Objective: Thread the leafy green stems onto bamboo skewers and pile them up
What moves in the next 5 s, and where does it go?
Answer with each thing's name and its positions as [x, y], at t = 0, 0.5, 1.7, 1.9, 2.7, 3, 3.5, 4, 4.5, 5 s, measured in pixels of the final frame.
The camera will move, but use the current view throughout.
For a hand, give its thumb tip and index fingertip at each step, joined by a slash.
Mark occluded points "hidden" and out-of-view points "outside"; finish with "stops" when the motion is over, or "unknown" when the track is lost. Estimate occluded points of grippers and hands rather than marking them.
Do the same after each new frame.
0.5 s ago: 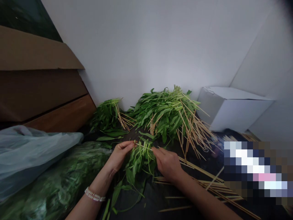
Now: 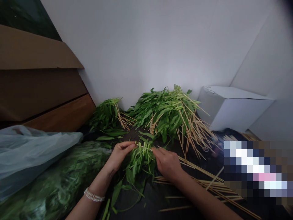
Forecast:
leafy green stem: [115, 133] [115, 133] [115, 133] [115, 133] [109, 132] [108, 128] [131, 154] [132, 154] stops
left hand: [136, 145]/[136, 144] [137, 146]/[137, 146] [122, 127]/[121, 127] [108, 130]/[106, 129] [106, 129]/[101, 128] [109, 118]/[107, 118] [138, 139]/[139, 137] [137, 140]/[138, 140] [138, 141]/[138, 140] [139, 142]/[139, 142]

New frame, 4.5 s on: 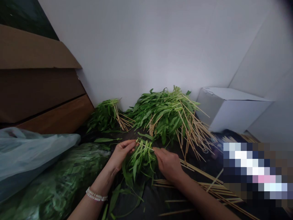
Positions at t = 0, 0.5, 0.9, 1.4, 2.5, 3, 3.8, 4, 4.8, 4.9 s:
bamboo skewer with leafy greens: [148, 149] [149, 149] [149, 150] [148, 150] [136, 139] [146, 129] [111, 94] [113, 96] [118, 109] [118, 109]
left hand: [137, 143]/[137, 142] [139, 144]/[138, 144] [140, 145]/[139, 145] [140, 146]/[140, 147] [126, 136]/[121, 130] [149, 147]/[150, 147] [122, 106]/[124, 108] [118, 106]/[118, 109] unknown
right hand: [157, 154]/[152, 150] [158, 155]/[152, 150] [159, 157]/[152, 151] [158, 157]/[151, 152] [157, 151]/[155, 154] [157, 150]/[154, 152] [151, 158]/[147, 152] [151, 160]/[146, 154] [154, 156]/[150, 156] [159, 149]/[155, 150]

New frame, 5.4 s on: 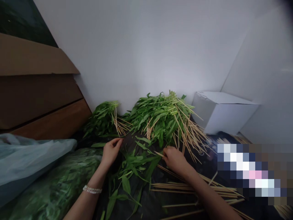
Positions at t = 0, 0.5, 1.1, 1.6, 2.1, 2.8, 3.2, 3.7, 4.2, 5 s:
bamboo skewer: [172, 161] [170, 157] [156, 157] [150, 160] [152, 160] [158, 160] [152, 156] stops
left hand: [123, 140]/[123, 139] [123, 142]/[123, 141] [109, 143]/[111, 136] [111, 149]/[114, 147] [117, 137]/[120, 135] [128, 145]/[129, 143] [128, 149]/[129, 150] [128, 151]/[128, 150] [137, 151]/[137, 148] [140, 153]/[139, 148]
right hand: [166, 156]/[165, 157] [164, 151]/[162, 153] [156, 158]/[147, 151] [155, 164]/[144, 155] [153, 161]/[148, 159] [162, 172]/[155, 162] [159, 158]/[152, 155] [157, 161]/[151, 157] [155, 162]/[148, 152] [155, 162]/[148, 153]

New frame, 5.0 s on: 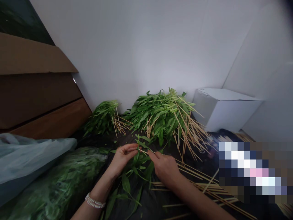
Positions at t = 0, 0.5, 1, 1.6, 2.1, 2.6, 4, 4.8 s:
bamboo skewer: [151, 155] [151, 156] [151, 156] [150, 157] [160, 145] [157, 148] [151, 155] [151, 156]
leafy green stem: [137, 152] [139, 153] [139, 154] [147, 155] [155, 148] [153, 149] [147, 155] [147, 155]
leafy green stem: hidden hidden hidden hidden [138, 159] [137, 157] [136, 150] [138, 152]
left hand: [139, 151]/[139, 146] [140, 152]/[140, 147] [140, 151]/[140, 145] [146, 158]/[146, 155] [134, 151]/[135, 151] [134, 154]/[137, 152] [140, 152]/[137, 147] [141, 152]/[140, 149]
right hand: [155, 160]/[148, 151] [155, 162]/[148, 152] [155, 163]/[148, 153] [154, 162]/[148, 156] [161, 148]/[156, 145] [159, 151]/[154, 147] [155, 160]/[150, 155] [155, 161]/[149, 155]

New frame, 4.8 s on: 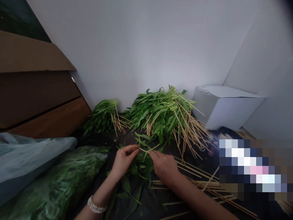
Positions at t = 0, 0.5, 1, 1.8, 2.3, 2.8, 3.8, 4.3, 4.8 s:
bamboo skewer: [151, 154] [151, 154] [167, 134] [165, 135] [165, 136] [163, 138] [159, 143] [151, 148] [150, 151]
leafy green stem: [147, 153] [148, 153] [162, 136] [160, 137] [160, 137] [158, 138] [154, 141] [148, 149] [146, 151]
leafy green stem: [138, 150] [142, 150] [158, 137] [156, 138] [155, 139] [154, 141] [149, 141] [145, 150] [144, 152]
leafy green stem: hidden hidden hidden [145, 159] [132, 162] [136, 165] [128, 158] [133, 154] [134, 156]
left hand: [141, 151]/[139, 147] [143, 153]/[143, 147] [147, 160]/[151, 157] [152, 168]/[155, 162] [130, 146]/[130, 146] [143, 160]/[147, 156] [127, 142]/[125, 141] [133, 144]/[133, 141] [136, 146]/[136, 142]
right hand: [155, 159]/[149, 154] [154, 160]/[149, 155] [169, 139]/[165, 133] [168, 140]/[163, 135] [167, 141]/[162, 136] [165, 142]/[160, 137] [161, 146]/[155, 141] [157, 153]/[150, 148] [155, 155]/[148, 151]

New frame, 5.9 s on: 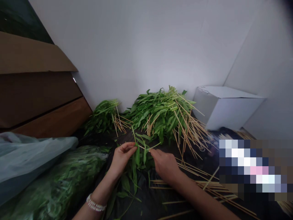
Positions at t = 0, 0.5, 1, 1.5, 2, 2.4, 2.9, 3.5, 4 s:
bamboo skewer: [150, 152] [150, 152] [150, 153] [150, 153] [157, 143] [155, 144] stops
leafy green stem: [146, 152] [146, 152] [146, 153] [147, 153] [152, 144] stops
leafy green stem: [137, 151] [139, 151] [140, 152] [144, 154] [148, 151] stops
leafy green stem: hidden hidden hidden hidden [134, 170] [135, 172] [137, 161] [139, 167] [138, 162]
left hand: [139, 148]/[136, 145] [138, 149]/[137, 146] [138, 149]/[139, 147] [142, 152]/[144, 147] [131, 151]/[132, 151] [130, 169]/[138, 167] [131, 150]/[132, 150] [144, 170]/[143, 169] [137, 149]/[138, 147]
right hand: [155, 156]/[149, 153] [155, 157]/[149, 152] [155, 159]/[148, 155] [154, 159]/[149, 156] [159, 148]/[155, 144] [159, 149]/[154, 145] stops

